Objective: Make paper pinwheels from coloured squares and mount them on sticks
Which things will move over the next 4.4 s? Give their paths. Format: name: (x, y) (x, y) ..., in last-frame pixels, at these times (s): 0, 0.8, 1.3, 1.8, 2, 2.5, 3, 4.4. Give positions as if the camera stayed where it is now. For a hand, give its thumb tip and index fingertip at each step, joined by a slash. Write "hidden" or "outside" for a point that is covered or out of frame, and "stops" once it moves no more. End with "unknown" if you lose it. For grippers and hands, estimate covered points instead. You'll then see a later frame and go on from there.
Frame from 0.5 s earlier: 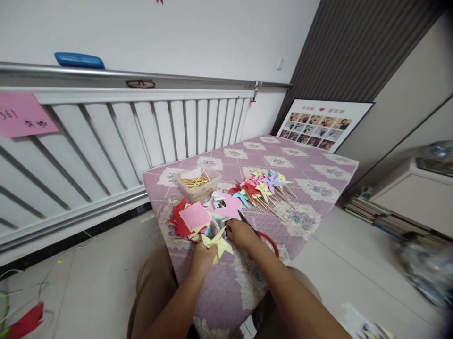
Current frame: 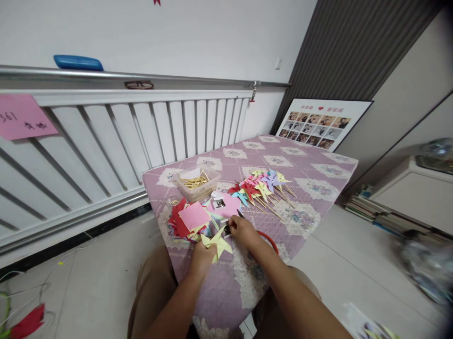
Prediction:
yellow paper pinwheel: (217, 244) (217, 243) (217, 243) (218, 244) (220, 247) (224, 255) stops
right hand: (230, 225)/(228, 225) (239, 241)/(234, 245) (234, 244)/(231, 248) (238, 246)/(240, 253) (235, 251)/(237, 258) (239, 258)/(237, 259) (236, 262)/(233, 263) (231, 262)/(230, 265)

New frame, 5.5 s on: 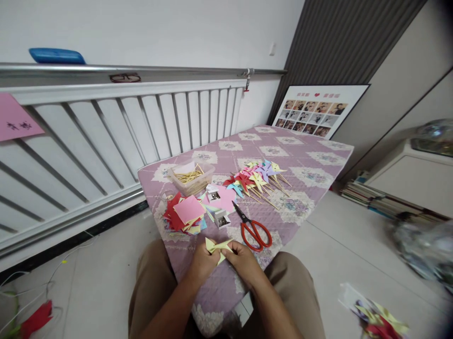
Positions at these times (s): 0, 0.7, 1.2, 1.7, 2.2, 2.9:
right hand: (222, 250)/(223, 254) (222, 251)/(223, 255) (222, 249)/(223, 253) (222, 249)/(220, 250) (221, 249)/(221, 252) (232, 237)/(230, 243)

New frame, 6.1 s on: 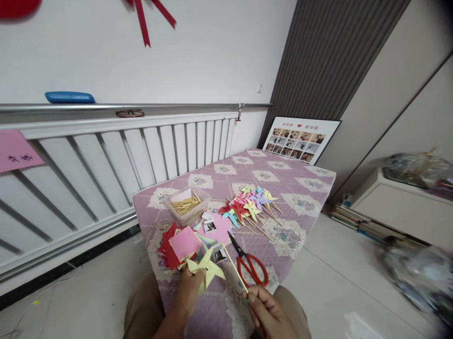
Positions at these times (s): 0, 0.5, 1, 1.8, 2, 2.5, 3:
yellow paper pinwheel: (206, 267) (197, 245) (216, 259) (209, 288) (208, 294) (209, 296) (209, 297)
wooden stick: (237, 272) (227, 285) (225, 301) (240, 334) (236, 332) (232, 328) (231, 329)
left hand: (207, 267)/(205, 266) (198, 249)/(197, 249) (217, 261)/(211, 268) (211, 285)/(211, 289) (212, 290)/(207, 294) stops
right hand: (249, 289)/(244, 302) (240, 308)/(245, 326) (231, 307)/(231, 321) (224, 300)/(225, 311) (220, 304)/(220, 316) (220, 308)/(221, 321) (220, 313)/(220, 322)

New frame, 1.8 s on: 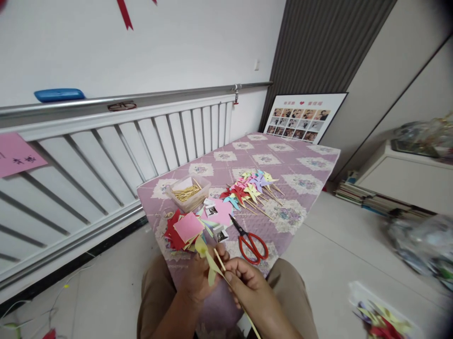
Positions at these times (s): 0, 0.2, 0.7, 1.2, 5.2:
yellow paper pinwheel: (209, 260) (208, 265) (208, 267) (209, 268) (257, 189)
wooden stick: (237, 295) (233, 293) (230, 291) (229, 291) (274, 202)
right hand: (222, 269)/(224, 278) (218, 272)/(220, 282) (219, 276)/(220, 286) (218, 279)/(219, 286) (287, 208)/(283, 211)

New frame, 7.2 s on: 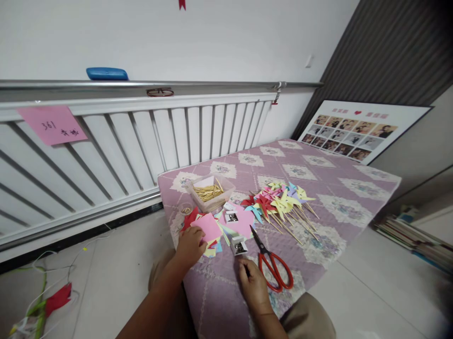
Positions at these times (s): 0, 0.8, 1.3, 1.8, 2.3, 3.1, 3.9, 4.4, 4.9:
pink paper square: (208, 227) (205, 223) (198, 213) (238, 272) (237, 280) (243, 279) (240, 272) (231, 263) (231, 263)
left hand: (203, 242)/(206, 237) (200, 232)/(201, 238) (189, 220)/(192, 221) (228, 284)/(236, 283) (226, 294)/(234, 283) unknown
right hand: (241, 264)/(237, 263) (240, 264)/(237, 263) (241, 264)/(237, 264) (253, 262)/(241, 261) (242, 279)/(239, 273) (255, 276)/(252, 270) (252, 277)/(251, 270) (259, 276)/(258, 276) (268, 269)/(264, 264)

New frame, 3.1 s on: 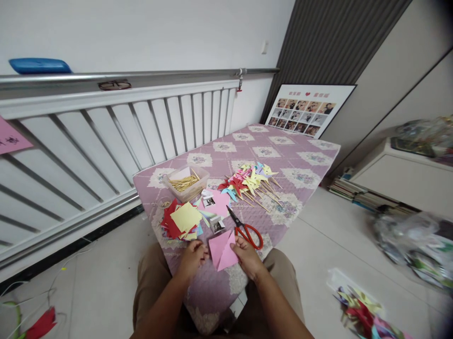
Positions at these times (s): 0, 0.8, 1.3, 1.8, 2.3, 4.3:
pink paper square: (223, 250) (220, 245) (212, 241) stops
red-handled scissors: (244, 229) (244, 229) (244, 229) (241, 229) (253, 262) (235, 290)
right hand: (229, 243)/(228, 240) (226, 244)/(226, 240) (233, 243)/(233, 244) (241, 236)/(238, 233) (255, 268)/(252, 266) (232, 291)/(226, 297)

